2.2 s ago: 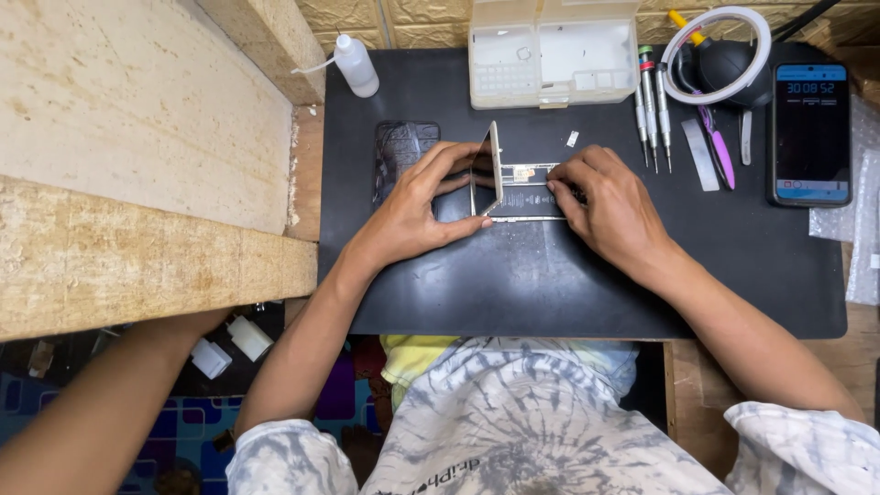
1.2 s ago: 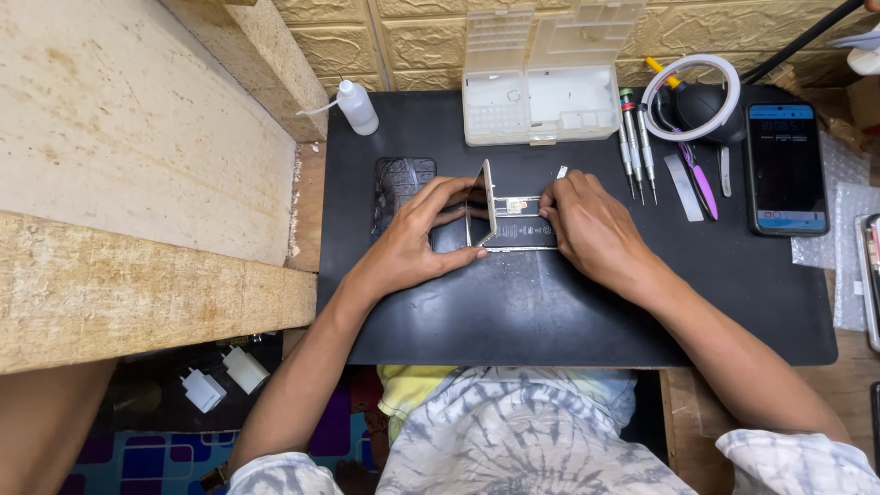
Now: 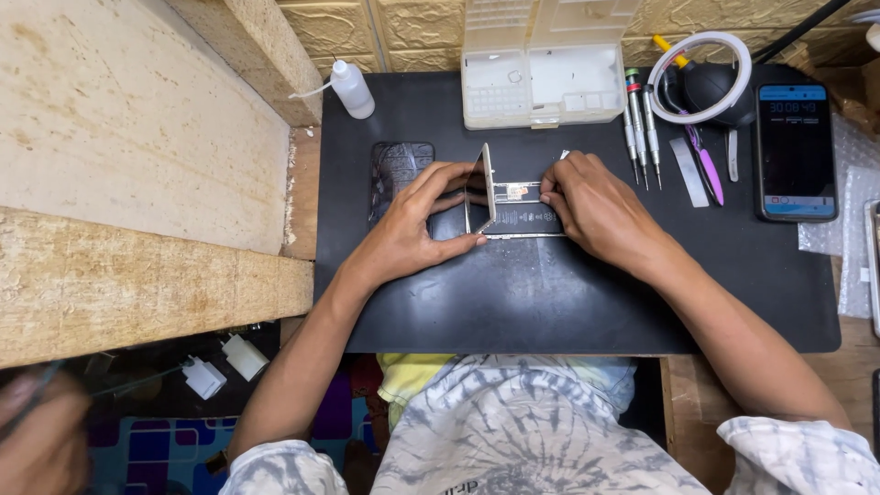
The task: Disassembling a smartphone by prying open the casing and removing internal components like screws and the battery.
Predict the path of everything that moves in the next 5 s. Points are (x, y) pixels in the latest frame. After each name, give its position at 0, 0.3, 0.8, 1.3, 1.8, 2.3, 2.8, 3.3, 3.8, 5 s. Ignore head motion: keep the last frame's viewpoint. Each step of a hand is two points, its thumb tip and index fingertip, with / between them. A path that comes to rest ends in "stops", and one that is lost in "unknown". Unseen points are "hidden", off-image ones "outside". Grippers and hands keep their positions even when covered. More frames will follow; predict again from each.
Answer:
red-capped precision screwdriver: (638, 129) (638, 129) (638, 129) (636, 111) (646, 100) (517, 156) (511, 163) (513, 161) (511, 164) (507, 164)
right hand: (548, 199)/(552, 195) (547, 200)/(553, 196) (550, 201)/(552, 198) (634, 134)/(650, 137) (634, 112)/(649, 110) (510, 171)/(530, 114) (506, 170)/(519, 123) (506, 173)/(522, 125) (505, 176)/(521, 129) (506, 178)/(513, 130)

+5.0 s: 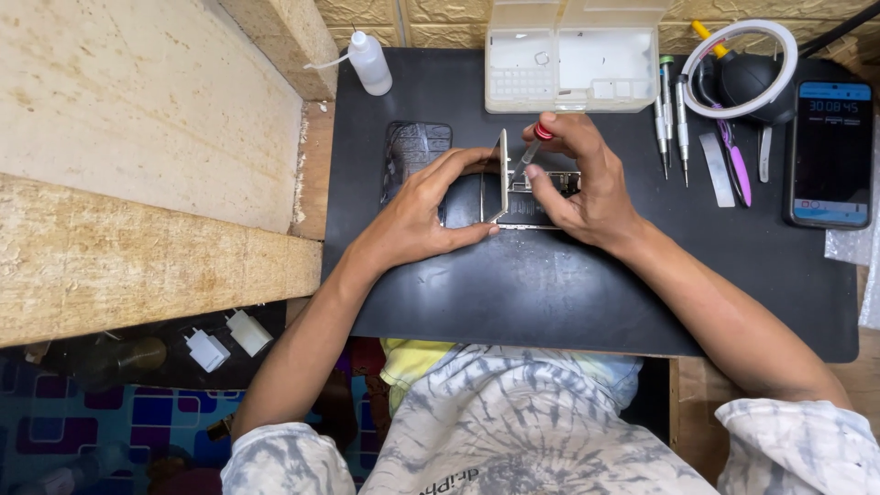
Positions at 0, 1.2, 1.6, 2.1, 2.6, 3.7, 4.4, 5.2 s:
red-capped precision screwdriver: (531, 151) (545, 147) (556, 129) (573, 123) (538, 142) (532, 145) (537, 141) (549, 131)
right hand: (529, 166)/(542, 114) (530, 173)/(573, 107) (546, 143)/(574, 104) (558, 141)/(599, 90) (523, 162)/(557, 112) (526, 161)/(551, 113) (515, 167)/(559, 108) (546, 142)/(561, 108)

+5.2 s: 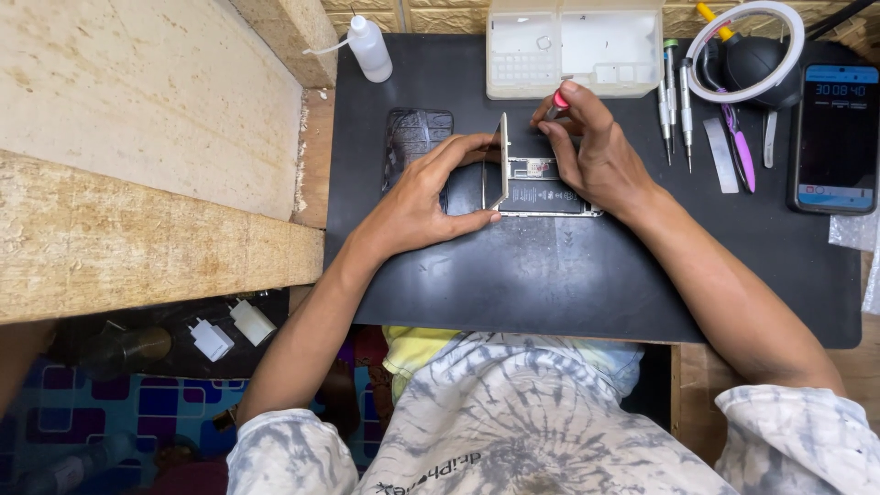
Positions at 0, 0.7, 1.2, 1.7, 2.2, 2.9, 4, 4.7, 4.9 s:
red-capped precision screwdriver: (551, 114) (541, 127) (532, 128) (524, 125) (528, 125) (568, 92) (545, 123) (525, 145) (525, 147)
right hand: (549, 126)/(563, 89) (522, 145)/(565, 94) (515, 147)/(552, 98) (529, 138)/(547, 91) (518, 146)/(549, 93) (545, 113)/(614, 48) (526, 145)/(569, 90) (511, 169)/(544, 119) (512, 169)/(544, 120)

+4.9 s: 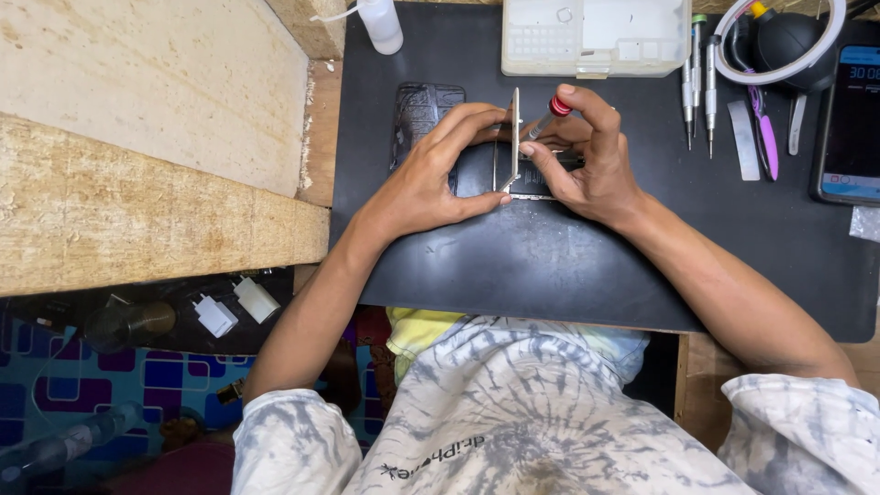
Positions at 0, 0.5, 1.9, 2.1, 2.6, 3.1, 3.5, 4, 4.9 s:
red-capped precision screwdriver: (540, 125) (534, 129) (561, 106) (606, 65) (553, 106) (567, 106) (625, 56) (745, 68) (685, 89)
right hand: (526, 148)/(563, 95) (521, 152)/(556, 100) (532, 136)/(592, 61) (574, 88)/(656, 17) (553, 120)/(570, 84) (563, 119)/(586, 85) (607, 79)/(681, 2) (734, 100)/(746, 71) (555, 165)/(560, 153)

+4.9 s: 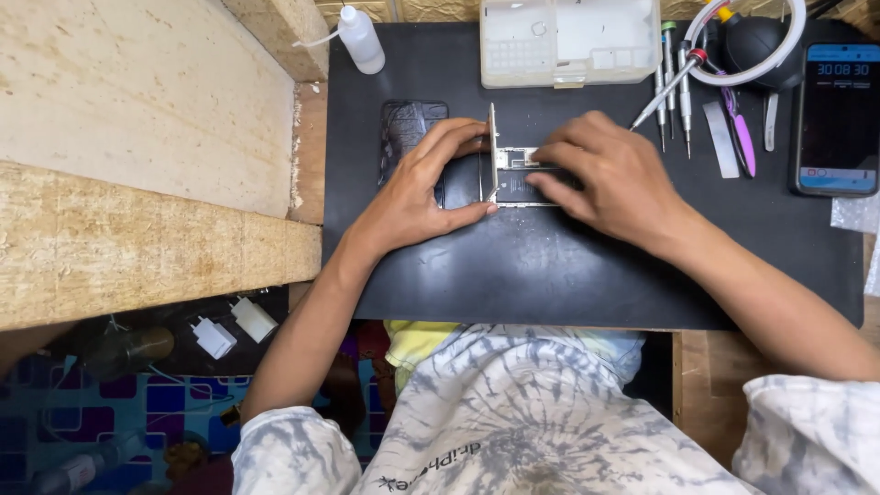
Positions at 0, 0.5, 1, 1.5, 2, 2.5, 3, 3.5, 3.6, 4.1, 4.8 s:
opened white smartphone: (536, 176) (507, 172) (504, 174) (495, 172) (499, 171) (535, 178) stops
right hand: (537, 173)/(542, 161) (489, 171)/(510, 156) (489, 176)/(511, 163) (496, 173)/(509, 167) (497, 174)/(511, 173) (503, 99)/(532, 108) (588, 113)/(594, 108) (587, 212)/(597, 143) (586, 210)/(598, 142) (594, 167)/(590, 154) (571, 171)/(571, 167)

